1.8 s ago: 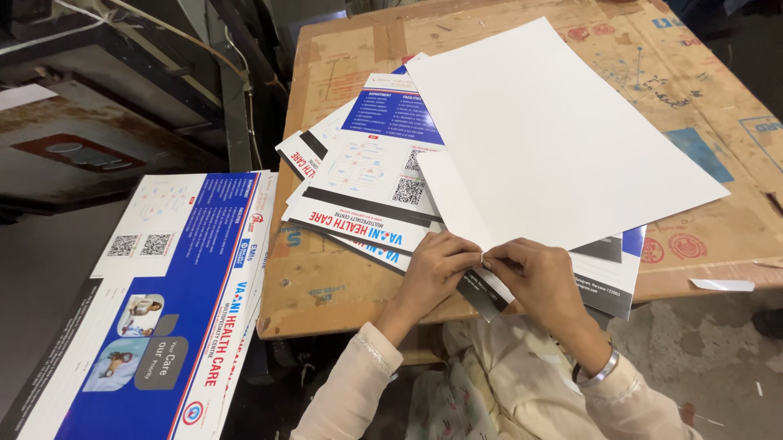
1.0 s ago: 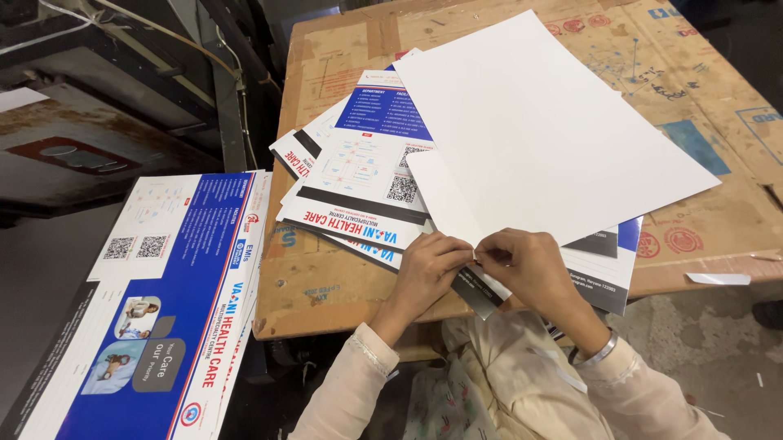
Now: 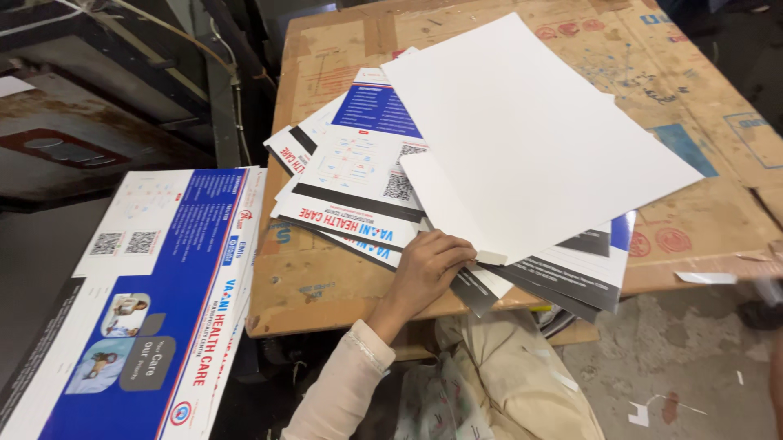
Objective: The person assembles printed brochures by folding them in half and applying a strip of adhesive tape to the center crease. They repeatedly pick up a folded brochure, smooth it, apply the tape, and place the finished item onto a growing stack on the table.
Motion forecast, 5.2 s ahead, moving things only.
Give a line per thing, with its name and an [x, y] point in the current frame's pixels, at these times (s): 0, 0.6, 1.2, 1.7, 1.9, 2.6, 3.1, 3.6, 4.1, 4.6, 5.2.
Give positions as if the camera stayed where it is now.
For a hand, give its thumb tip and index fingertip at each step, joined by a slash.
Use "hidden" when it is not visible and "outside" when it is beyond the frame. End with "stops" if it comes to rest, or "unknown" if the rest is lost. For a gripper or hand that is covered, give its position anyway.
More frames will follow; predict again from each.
printed health care brochure: [526, 141] [464, 160] [414, 178] [409, 189] [404, 190] [405, 190] [407, 180] [404, 185] [407, 182] [415, 181] [418, 178]
left hand: [465, 262]/[469, 253] [491, 298]/[502, 284] [407, 252]/[395, 236] [415, 264]/[395, 249] [414, 266]/[388, 255] [423, 262]/[394, 236] [425, 259]/[397, 234] [429, 261]/[400, 232] [423, 263]/[399, 232] [427, 265]/[413, 218] [495, 229]/[493, 196]
right hand: [742, 312]/[742, 303] [524, 292]/[526, 281] [559, 279]/[563, 279] [565, 274]/[577, 283] [564, 280]/[576, 290] [570, 242]/[574, 238] [571, 242]/[582, 234] [575, 263]/[565, 221] [427, 337]/[443, 255] [501, 326]/[523, 246] [501, 313]/[546, 236]

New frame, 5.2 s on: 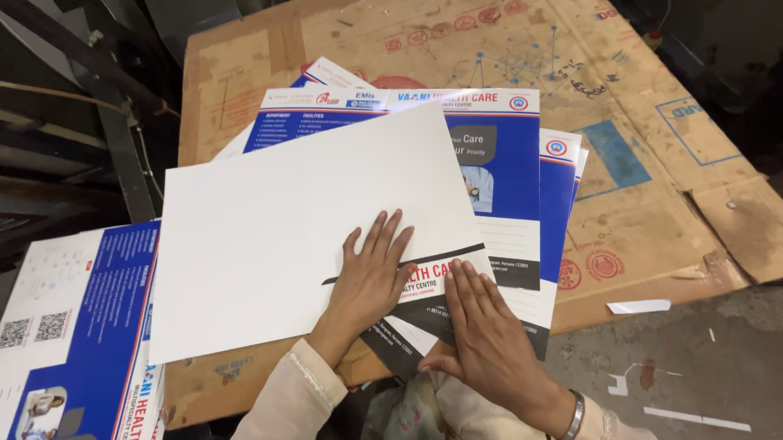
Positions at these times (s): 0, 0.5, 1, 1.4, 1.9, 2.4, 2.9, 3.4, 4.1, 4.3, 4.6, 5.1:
printed health care brochure: [316, 230] [313, 227] [321, 225] [325, 228] [327, 216] [353, 236] [259, 367] [55, 382] [78, 402] [61, 395] stops
printed health care brochure: [495, 153] [495, 153] [495, 153] [495, 153] [495, 153] [495, 153] [495, 153] [495, 153] [381, 192] [388, 182] [375, 198] [325, 80]
left hand: [412, 267]/[407, 230] [407, 264]/[405, 230] [277, 250]/[299, 233] [393, 266]/[373, 234] [337, 263]/[318, 238] [315, 296]/[284, 267] outside outside outside outside [222, 305]/[245, 280] [324, 260]/[322, 198]
right hand: [420, 368]/[458, 274] [437, 363]/[483, 277] [309, 332]/[316, 260] [388, 287]/[383, 220] [417, 242]/[412, 192] [471, 379]/[458, 322] [325, 284]/[299, 231] [347, 232]/[352, 176] [324, 322]/[315, 297] [327, 311]/[326, 290] [308, 309]/[306, 297] [360, 385]/[320, 372]

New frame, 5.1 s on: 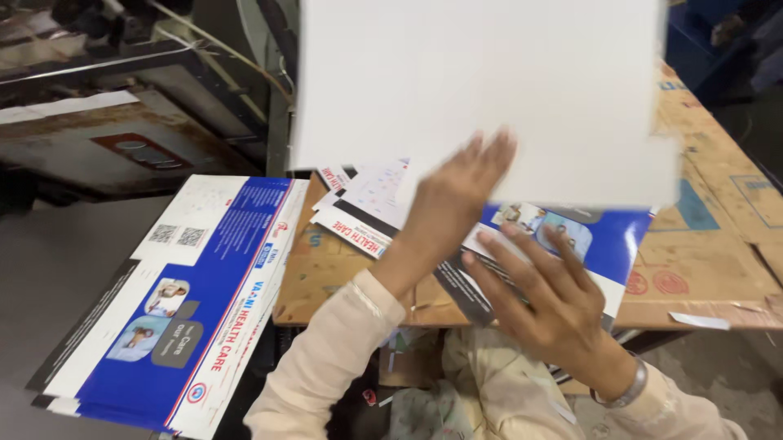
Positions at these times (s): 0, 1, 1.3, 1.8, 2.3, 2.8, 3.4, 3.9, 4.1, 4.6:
printed health care brochure: [483, 92] [417, 207] [413, 199] [415, 196] [412, 207] [557, 176] [583, 172] [576, 171] [580, 173] [570, 186]
left hand: [470, 202]/[498, 149] [438, 266]/[427, 230] [496, 248]/[496, 224] [454, 261]/[458, 224] [443, 273]/[429, 234] [450, 220]/[462, 206] [494, 286]/[487, 276] [482, 298]/[476, 264] [475, 295]/[477, 262] [468, 283]/[476, 267]
right hand: [496, 280]/[480, 252] [537, 278]/[543, 267] [533, 266]/[541, 249] [462, 261]/[481, 210] [531, 281]/[531, 250] [539, 290]/[533, 283] [507, 283]/[506, 278] [511, 289]/[518, 279] [515, 281]/[514, 276] [491, 276]/[490, 272]

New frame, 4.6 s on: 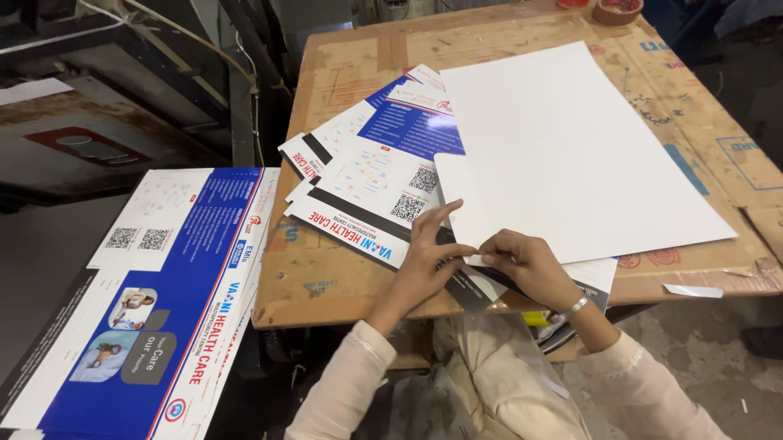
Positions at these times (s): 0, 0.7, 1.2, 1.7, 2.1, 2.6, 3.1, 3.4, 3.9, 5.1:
printed health care brochure: [569, 159] [559, 156] [561, 154] [562, 150] [557, 154] [554, 152] [553, 161] [549, 162] [411, 196] [370, 216]
left hand: [460, 267]/[468, 250] [468, 268]/[473, 259] [467, 269]/[473, 263] [467, 269]/[473, 264] [466, 270]/[472, 265] [466, 272]/[472, 266] [470, 272]/[472, 267] [471, 277]/[473, 270] [532, 311]/[533, 294] [412, 276]/[393, 237]
right hand: [484, 258]/[482, 254] [484, 265]/[484, 258] [483, 264]/[484, 258] [484, 264]/[486, 259] [488, 272]/[485, 264] [480, 270]/[486, 266] [754, 397]/[757, 379] [541, 318]/[541, 302] [541, 301]/[543, 289] [525, 297]/[511, 248]

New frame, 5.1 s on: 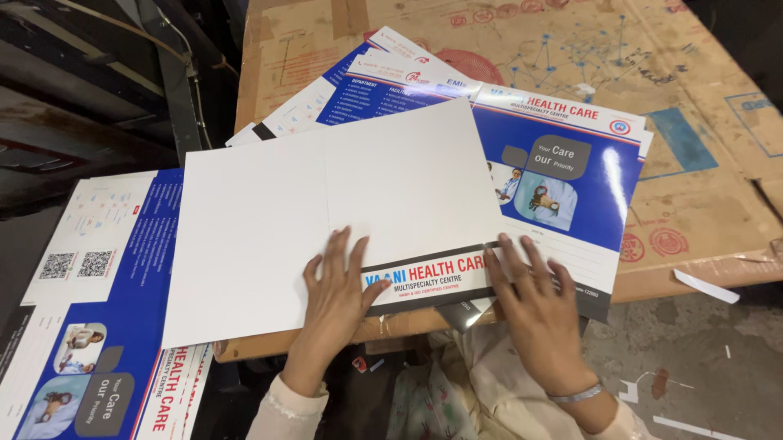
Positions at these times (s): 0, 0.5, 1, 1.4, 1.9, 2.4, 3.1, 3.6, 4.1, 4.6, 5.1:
printed health care brochure: [333, 222] [334, 222] [340, 210] [336, 223] [332, 224] [337, 221] [358, 220] [340, 358] outside [120, 324] [114, 310]
printed health care brochure: [526, 171] [526, 171] [526, 171] [526, 171] [526, 171] [526, 171] [526, 171] [526, 171] [526, 171] [526, 171] [440, 192]
left hand: [387, 281]/[363, 240] [378, 275]/[374, 236] [430, 268]/[421, 224] [469, 249]/[469, 211] [458, 240]/[453, 202] [455, 244]/[448, 203] [329, 302]/[276, 263] outside outside [60, 437]/outside [121, 405]/[66, 415]
right hand: [509, 297]/[491, 248] [393, 364]/[423, 278] [442, 339]/[479, 257] [457, 341]/[500, 260] [528, 261]/[546, 148] [441, 255]/[449, 184] [491, 311]/[463, 276] [510, 261]/[490, 216] [372, 215]/[362, 132] [475, 264]/[467, 216] [352, 333]/[361, 259]

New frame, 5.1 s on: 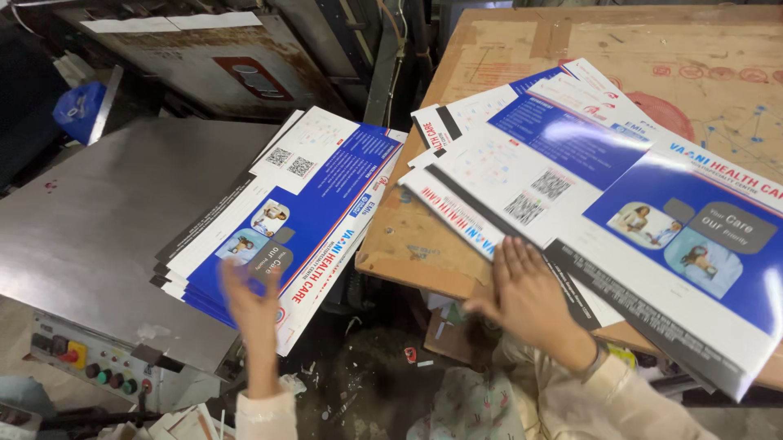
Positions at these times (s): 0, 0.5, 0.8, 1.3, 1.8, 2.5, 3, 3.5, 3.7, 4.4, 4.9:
printed health care brochure: [599, 214] [568, 260] [374, 94] [540, 191] [535, 184] [531, 188] [525, 188] [519, 184] [520, 187] [530, 187] [528, 188]
left hand: [277, 270]/[244, 258] [442, 286]/[443, 275] [464, 185]/[466, 160] [557, 306]/[584, 275] [565, 261]/[563, 250] [580, 257]/[592, 210] [582, 241]/[583, 215] [690, 286]/[697, 280] [686, 286]/[701, 285] [704, 310]/[719, 312] [703, 308]/[720, 309]
right hand: [468, 301]/[503, 241] [494, 345]/[480, 318] [547, 349]/[534, 316] [649, 328]/[641, 287] [638, 297]/[637, 288] [532, 271]/[550, 216] [657, 268]/[698, 224] [708, 299]/[737, 292] [713, 309]/[722, 303] [724, 317]/[727, 312] [726, 317]/[727, 310]

